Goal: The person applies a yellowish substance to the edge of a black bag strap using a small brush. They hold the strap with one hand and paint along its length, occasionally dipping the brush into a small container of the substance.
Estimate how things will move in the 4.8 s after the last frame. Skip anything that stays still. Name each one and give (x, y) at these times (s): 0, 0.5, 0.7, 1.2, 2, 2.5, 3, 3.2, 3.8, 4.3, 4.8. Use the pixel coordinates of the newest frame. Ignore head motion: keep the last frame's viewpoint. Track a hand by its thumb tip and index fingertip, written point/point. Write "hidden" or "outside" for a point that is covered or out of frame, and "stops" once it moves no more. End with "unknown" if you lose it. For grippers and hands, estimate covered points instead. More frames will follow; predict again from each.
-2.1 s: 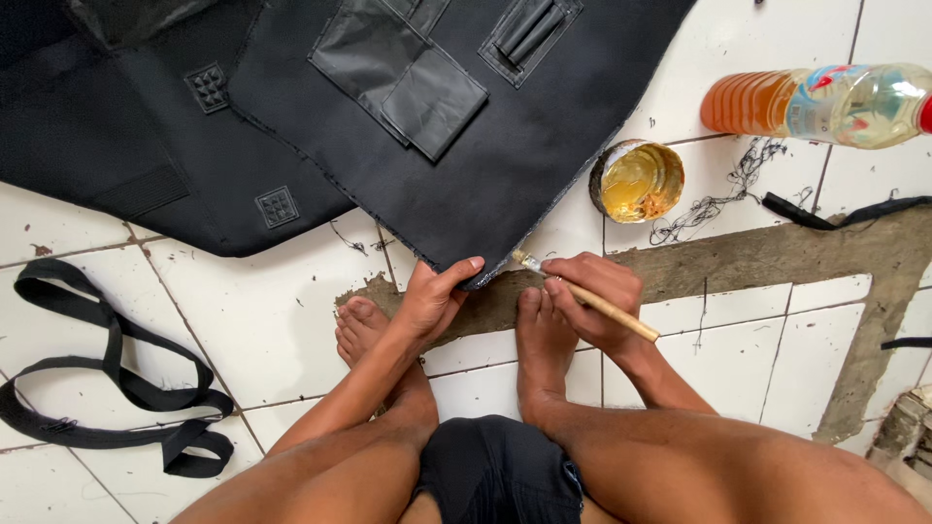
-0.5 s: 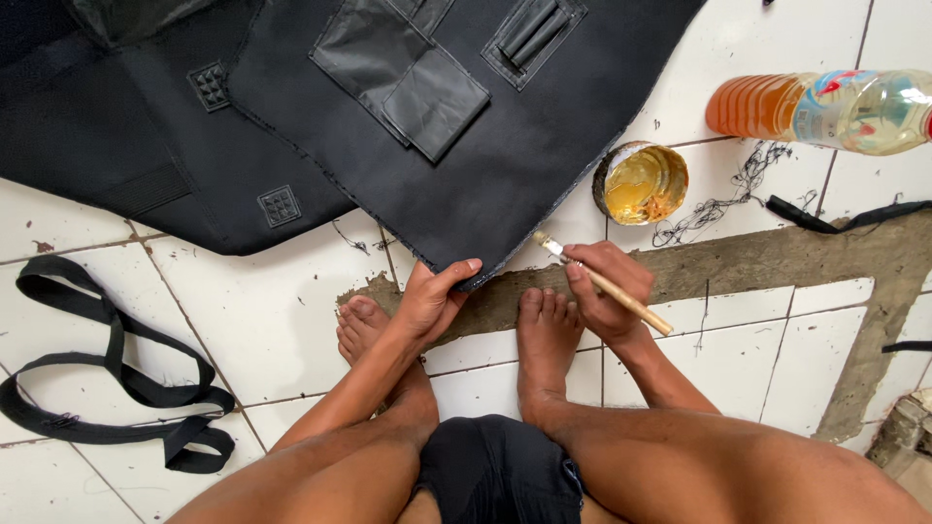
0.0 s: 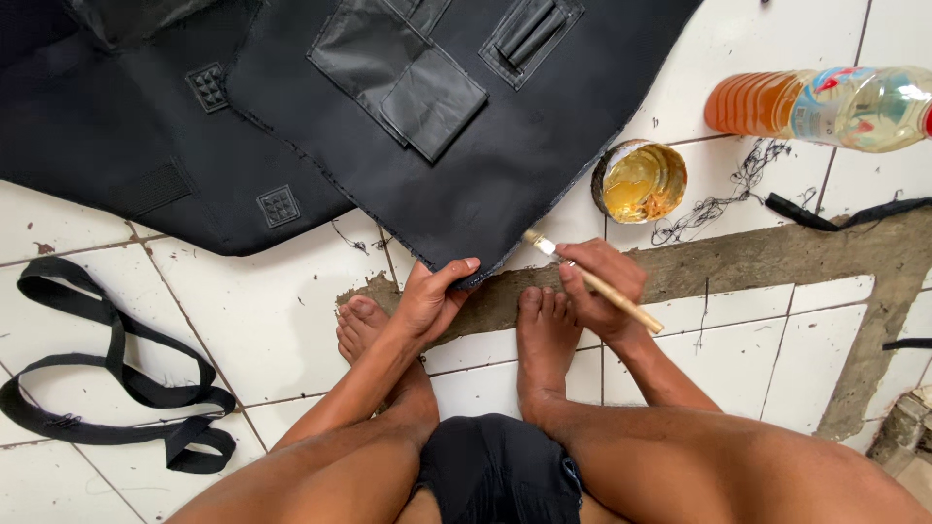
small wooden-handled brush: (593, 281) (586, 287) (630, 250) (697, 218) (690, 217) (687, 223) (685, 223) (688, 221) (677, 215) (635, 179) (617, 207)
black fabric panel with pockets: (456, 102) (454, 103) (453, 101) (426, 81) (420, 63) (301, 79) (248, 91) (219, 120) (95, 188) (66, 198) (16, 205)
left hand: (475, 263)/(466, 230) (474, 267)/(466, 235) (470, 268)/(461, 234) (392, 260)/(384, 226) (252, 120)/(251, 128) (163, 225)/(157, 206) (107, 236)/(111, 228) (84, 268)/(86, 274) outside outside outside
right hand: (563, 266)/(556, 254) (554, 274)/(546, 264) (598, 226)/(594, 218) (669, 187)/(663, 178) (651, 198)/(643, 208) (651, 207)/(646, 202) (648, 209)/(644, 210) (648, 207)/(644, 207) (640, 206)/(634, 211) (687, 168)/(694, 173) (250, 90)/(266, 72)

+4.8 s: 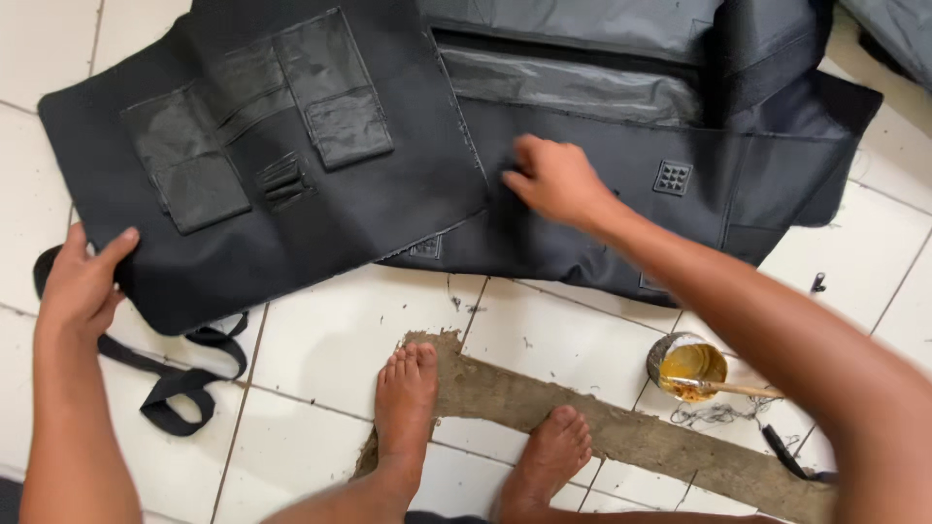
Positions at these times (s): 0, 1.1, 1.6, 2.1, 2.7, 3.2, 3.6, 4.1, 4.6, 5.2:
black fabric panel with pockets: (265, 146) (506, 109) (517, 140) (536, 109) (579, 116) stops
long black zipper strap: (172, 377) (172, 377) (172, 377) (172, 377) (200, 280) (411, 340) (500, 357) (488, 322) (459, 296) (417, 314)
left hand: (133, 227)/(105, 210) (298, 129)/(291, 163) (350, 163)/(356, 168) (339, 107)/(349, 98) (255, 283)/(234, 283) (520, 405)/(494, 430) (440, 384)/(426, 405) (353, 330)/(335, 347) (272, 275)/(267, 282) (198, 258)/(198, 268)
right hand: (510, 176)/(529, 172) (730, 183)/(743, 187) (689, 227)/(694, 217) (750, 171)/(765, 187) (718, 199)/(736, 166) (508, 432)/(492, 391) (600, 360)/(622, 377) (626, 337)/(645, 347) (673, 336)/(697, 356) (650, 369)/(690, 390)

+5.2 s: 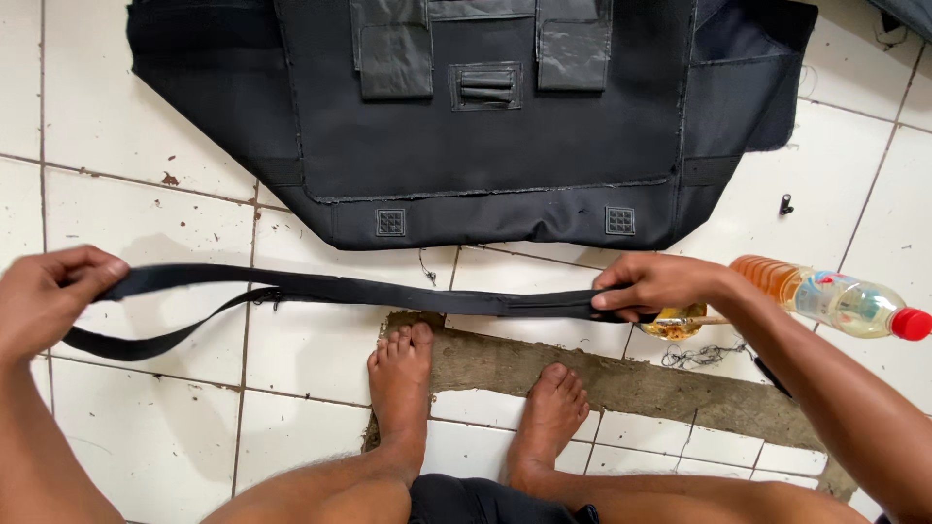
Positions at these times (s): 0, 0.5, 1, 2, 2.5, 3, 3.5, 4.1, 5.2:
long black zipper strap: (364, 293) (374, 269) (374, 287) (365, 292) (363, 292) (354, 288) (368, 285) (492, 282) (512, 342)
left hand: (121, 264)/(124, 275) (490, 336)/(487, 337) (149, 269)/(143, 298) (482, 314)/(478, 319) (480, 310)/(473, 316) (486, 286)/(473, 301) (484, 331)/(461, 350) (474, 293)/(454, 308) (299, 412)/(289, 392)
right hand: (591, 305)/(631, 318) (497, 349)/(522, 370) (579, 304)/(596, 328) (548, 290)/(550, 301) (525, 301)/(525, 302) (504, 306)/(500, 300) (501, 323)/(522, 267) (540, 283)/(553, 291) (723, 294)/(703, 279)

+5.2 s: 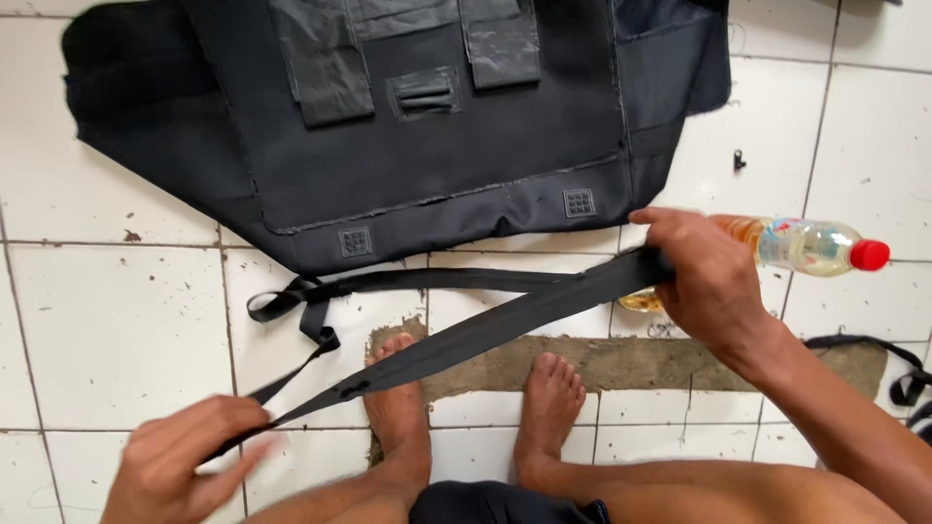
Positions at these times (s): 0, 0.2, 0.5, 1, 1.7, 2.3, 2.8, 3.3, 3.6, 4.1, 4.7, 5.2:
long black zipper strap: (466, 338) (458, 304) (427, 333) (309, 367) (506, 325) (557, 278) (536, 280) (604, 267) (591, 278) (598, 265) (562, 287) (551, 299)
left hand: (278, 443)/(265, 425) (213, 348)/(227, 356) (188, 303)/(188, 282) (21, 278)/(29, 254) (512, 308)/(504, 265) (461, 364)/(439, 388) (357, 368)/(318, 385) (608, 274)/(602, 285) (589, 283)/(574, 299) (557, 321)/(547, 317) (556, 329)/(578, 312) (541, 348)/(539, 347)
right hand: (676, 256)/(652, 245) (708, 283)/(689, 267) (652, 390)/(645, 357) (588, 457)/(607, 469) (512, 344)/(511, 363) (774, 178)/(755, 182) (713, 168)/(722, 220) (660, 218)/(638, 221) (599, 250)/(604, 232) (798, 80)/(781, 87) (604, 289)/(594, 270) (587, 281)/(584, 285)

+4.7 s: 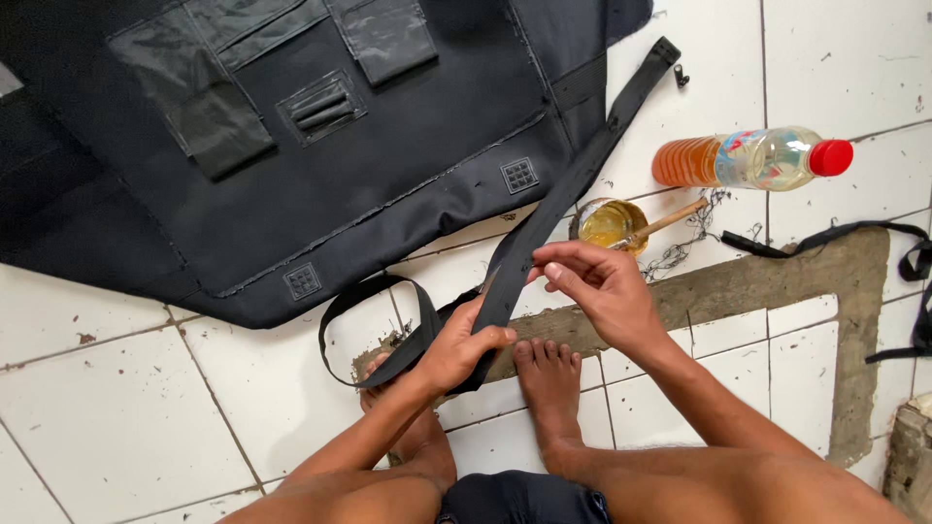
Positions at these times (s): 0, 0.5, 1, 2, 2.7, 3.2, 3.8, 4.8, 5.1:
small wooden-handled brush: (655, 226) (655, 226) (655, 226) (655, 226) (655, 226) (655, 226) (655, 226) (665, 227) (678, 233)
long black zipper strap: (507, 277) (500, 291) (491, 278) (486, 282) (484, 281) (484, 314) (484, 249) (433, 233) (418, 236)
left hand: (513, 319)/(533, 296) (502, 344)/(499, 345) (497, 327)/(495, 335) (505, 315)/(511, 256) (507, 282)/(524, 271) (458, 202)/(500, 245) (479, 304)/(513, 290) (458, 314)/(452, 269) (439, 312)/(453, 290)
right hand: (547, 270)/(533, 252) (525, 269)/(524, 272) (500, 299)/(497, 293) (503, 275)/(506, 301) (487, 342)/(506, 360) (516, 465)/(505, 462) (550, 239)/(571, 277) (671, 219)/(679, 222) (679, 223)/(670, 225)

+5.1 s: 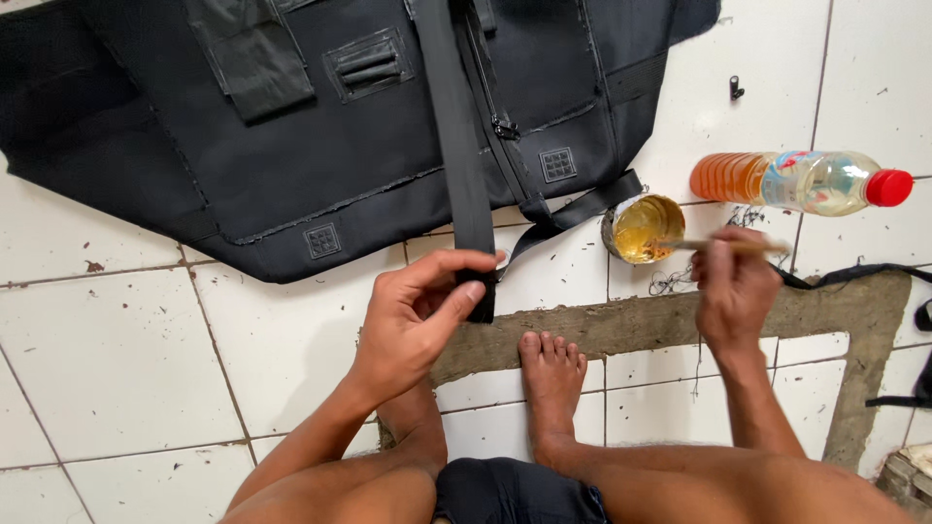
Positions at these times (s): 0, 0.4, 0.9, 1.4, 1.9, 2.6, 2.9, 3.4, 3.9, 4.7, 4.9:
small wooden-handled brush: (719, 246) (691, 274) (739, 281) (673, 388) (669, 373) (642, 372) (636, 381) (685, 310) (663, 323) (639, 332) (642, 343)
long black zipper strap: (469, 204) (485, 204) (489, 203) (507, 222) (512, 221) (510, 220) (512, 220) (511, 219) (517, 221) stops
left hand: (479, 285)/(496, 265) (490, 336)/(502, 237) (486, 364)/(500, 241) (490, 400)/(511, 254) (489, 404)/(513, 254) (484, 401)/(507, 245) (483, 404)/(508, 248) (477, 399)/(507, 246) (472, 407)/(509, 251) stops
right hand: (722, 236)/(711, 237) (687, 263)/(673, 280) (777, 278)/(727, 270) (620, 377)/(619, 354) (610, 350)/(611, 330) (588, 369)/(585, 356) (586, 383)/(580, 366) (649, 311)/(645, 278) (622, 320)/(625, 295) (601, 327)/(604, 308) (601, 337)/(604, 314)

